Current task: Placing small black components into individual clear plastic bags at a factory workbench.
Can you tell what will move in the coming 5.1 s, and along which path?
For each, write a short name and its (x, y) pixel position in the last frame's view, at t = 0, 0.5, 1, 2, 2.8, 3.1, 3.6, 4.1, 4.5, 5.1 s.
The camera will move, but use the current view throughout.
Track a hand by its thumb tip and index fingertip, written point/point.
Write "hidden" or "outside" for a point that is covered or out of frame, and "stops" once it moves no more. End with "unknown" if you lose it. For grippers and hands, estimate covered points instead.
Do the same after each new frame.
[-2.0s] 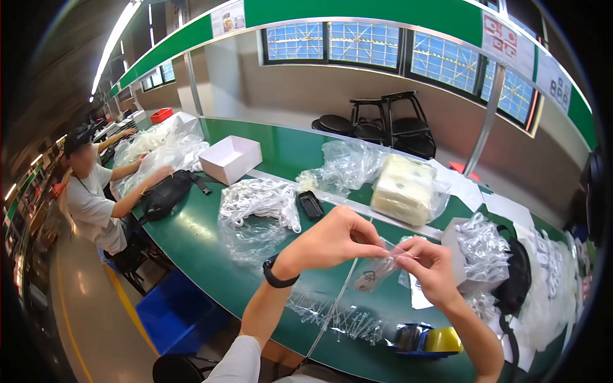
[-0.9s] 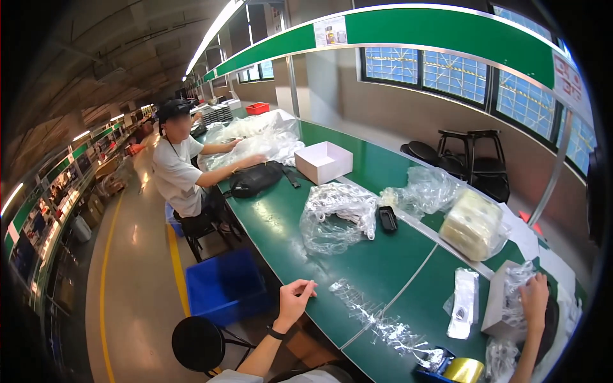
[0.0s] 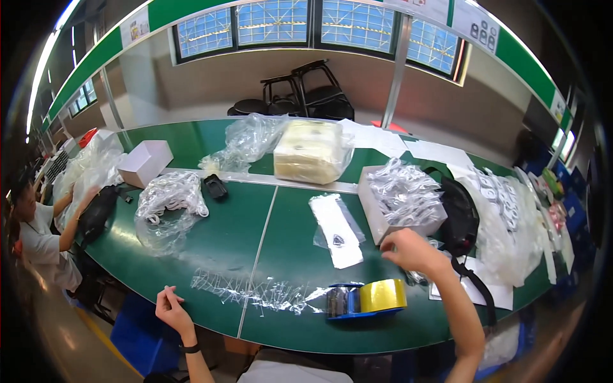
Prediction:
clear bag with coiled white cable: hidden (403, 253) (419, 255) (250, 188) (182, 230) (198, 213) (211, 214) (205, 209) (207, 221) (214, 214)
left hand: (166, 287)/(174, 290) (164, 287)/(172, 289) (171, 286)/(178, 287) (232, 180)/(250, 173) (184, 217)/(200, 194) (184, 188)/(201, 184) (200, 190)/(206, 190) (191, 192)/(195, 186) (201, 195)/(203, 188) (209, 197)/(212, 189)
right hand: (385, 255)/(384, 249) (404, 265)/(414, 254) (424, 245)/(428, 247) (236, 181)/(244, 179) (209, 185)/(205, 190) (206, 182)/(210, 181) (207, 184)/(209, 184) (207, 182)/(208, 182) (203, 190)/(201, 183) (213, 192)/(211, 183)

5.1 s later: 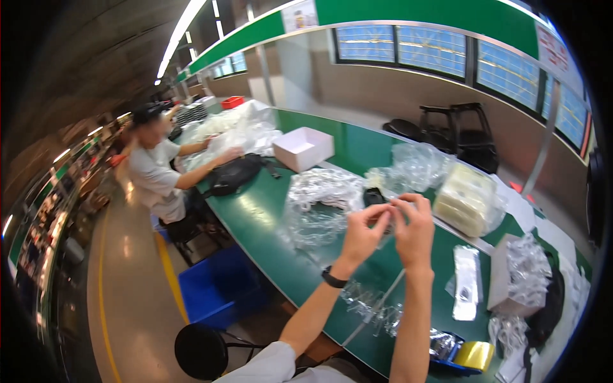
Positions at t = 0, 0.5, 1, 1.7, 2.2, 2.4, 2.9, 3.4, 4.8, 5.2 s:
clear bag with coiled white cable: (387, 230) (386, 232) (387, 232) (386, 233) (389, 235) (391, 235) (374, 228) (381, 233) (390, 235) (402, 241)
left hand: (388, 212)/(391, 206) (389, 213)/(392, 211) (390, 218)/(388, 214) (391, 215)/(388, 217) (392, 216)/(390, 219) (390, 214)/(390, 218) (373, 206)/(375, 211) (380, 208)/(380, 210) (389, 215)/(390, 219) (398, 224)/(399, 226)
right hand: (396, 210)/(397, 202) (396, 208)/(398, 206) (395, 214)/(397, 214) (399, 209)/(398, 208) (407, 205)/(409, 205) (417, 200)/(414, 200) (441, 195)/(440, 195) (420, 303)/(419, 300) (395, 365)/(398, 350) (414, 274)/(421, 260)

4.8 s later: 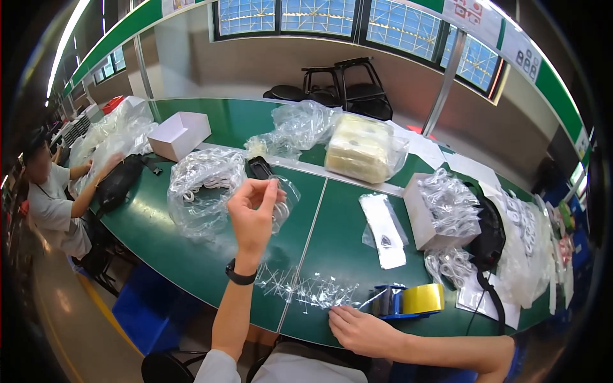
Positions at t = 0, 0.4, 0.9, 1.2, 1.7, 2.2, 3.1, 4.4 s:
clear bag with coiled white cable: (281, 204) (296, 207) (316, 219) (332, 212) (340, 231) (348, 271) (344, 251) (362, 274)
left hand: (273, 182)/(276, 186) (286, 190)/(289, 192) (298, 195)/(301, 193) (306, 202)/(310, 197) (310, 220)/(314, 212) (316, 267)/(326, 266) (322, 254)/(326, 242) (354, 271)/(366, 253)
right hand: (343, 333)/(338, 317) (321, 239)/(325, 221) (331, 199)/(327, 197) (346, 197)/(342, 196) (360, 215)/(352, 207) (389, 265)/(361, 261) (370, 252)/(360, 240) (366, 280)/(361, 257)

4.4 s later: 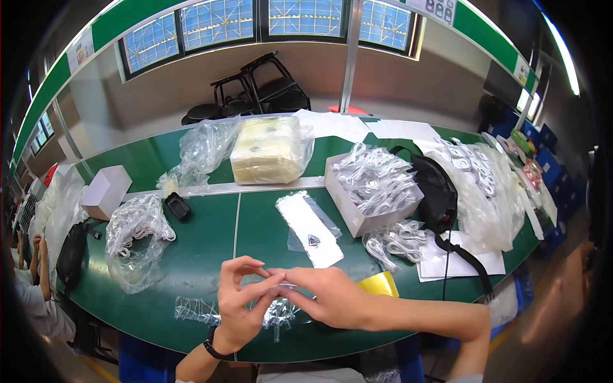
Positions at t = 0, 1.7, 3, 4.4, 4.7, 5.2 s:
clear bag with coiled white cable: hidden hidden (223, 226) (221, 244) (225, 241) (224, 238)
left hand: (276, 290)/(278, 271) (252, 250)/(252, 231) (224, 221)/(221, 222) (216, 225)/(224, 220) (217, 225)/(224, 218) (213, 225)/(220, 216)
right hand: (287, 297)/(275, 275) (379, 213)/(385, 199) (228, 209)/(229, 209) (226, 218)/(229, 214) (224, 212)/(228, 210) (224, 212)/(227, 214)

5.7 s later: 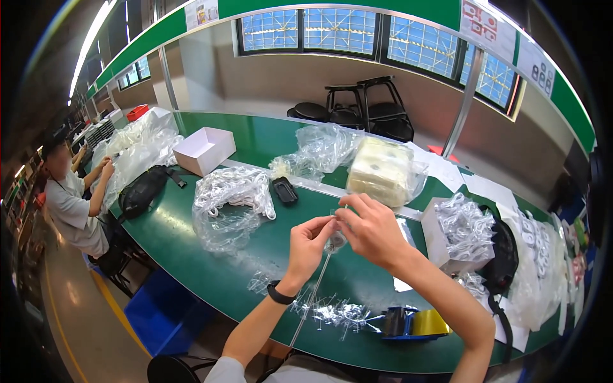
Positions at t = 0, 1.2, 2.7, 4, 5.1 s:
clear bag with coiled white cable: (335, 237) (340, 241) (314, 235) (326, 227) (313, 228)
left hand: (333, 223)/(338, 216) (345, 228)/(344, 224) (311, 209)/(316, 208) (326, 206)/(330, 205) (292, 210)/(297, 206)
right hand: (342, 225)/(343, 217) (351, 230)/(354, 227) (369, 334)/(369, 331) (360, 322)/(370, 317) (328, 211)/(328, 207)

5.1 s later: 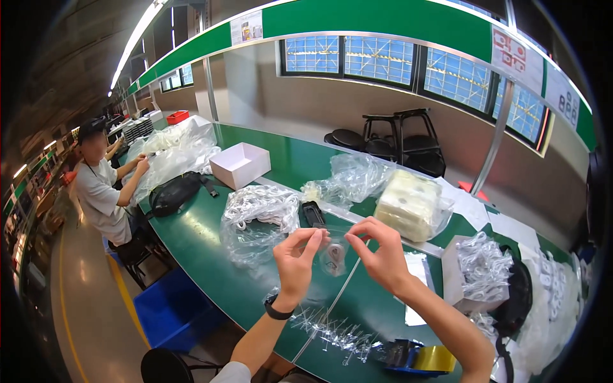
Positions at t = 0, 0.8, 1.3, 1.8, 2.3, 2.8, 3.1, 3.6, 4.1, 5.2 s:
clear bag with coiled white cable: (333, 254) (355, 270) (365, 284) (366, 287) (367, 301) (365, 298) (363, 296) (346, 291) (345, 317) (481, 267)
left hand: (316, 234)/(321, 231) (330, 253)/(334, 247) (340, 274)/(347, 265) (343, 279)/(349, 277) (340, 299)/(350, 300) (335, 300)/(352, 304) (344, 305)/(355, 302) (329, 297)/(336, 286) (339, 311)/(340, 300) (306, 299)/(309, 298)
right hand: (350, 239)/(351, 235) (371, 249)/(369, 245) (390, 272)/(379, 261) (394, 272)/(382, 269) (394, 286)/(383, 285) (390, 283)/(378, 281) (383, 285)/(377, 282) (354, 282)/(357, 265) (348, 314)/(347, 304) (475, 269)/(479, 264)

